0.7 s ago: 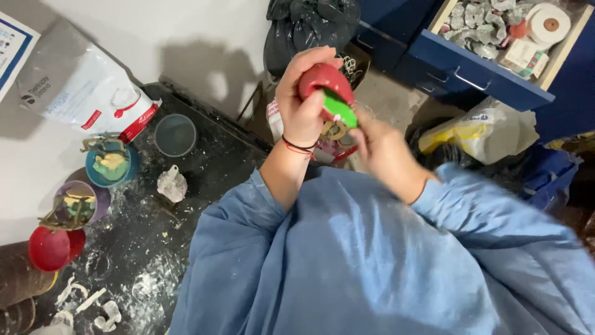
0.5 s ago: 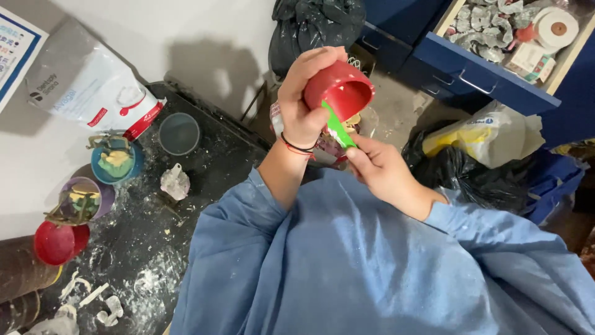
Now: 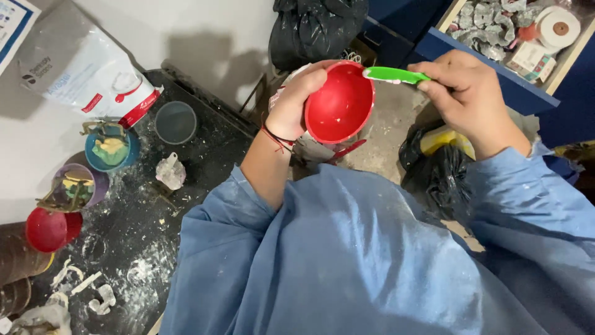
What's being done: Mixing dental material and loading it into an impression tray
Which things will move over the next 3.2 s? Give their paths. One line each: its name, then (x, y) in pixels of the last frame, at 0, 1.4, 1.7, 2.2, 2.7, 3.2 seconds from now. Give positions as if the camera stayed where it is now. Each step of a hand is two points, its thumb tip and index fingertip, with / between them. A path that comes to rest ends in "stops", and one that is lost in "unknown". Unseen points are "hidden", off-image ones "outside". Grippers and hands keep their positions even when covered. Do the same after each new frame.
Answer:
red rubber mixing bowl: (338, 102) (319, 83) (283, 90) (267, 175) (256, 214) (192, 310)
green plastic spatula: (405, 76) (335, 138) (394, 90) (356, 94) (312, 183) (234, 270)
left hand: (323, 72)/(351, 65) (309, 81)/(304, 51) (252, 93)/(265, 73) (238, 181)/(239, 159) (248, 229)/(225, 208) outside/(175, 319)
right hand: (419, 86)/(412, 73) (349, 148)/(335, 144) (399, 107)/(389, 94) (367, 109)/(367, 101) (304, 215)/(276, 196) (235, 297)/(206, 275)

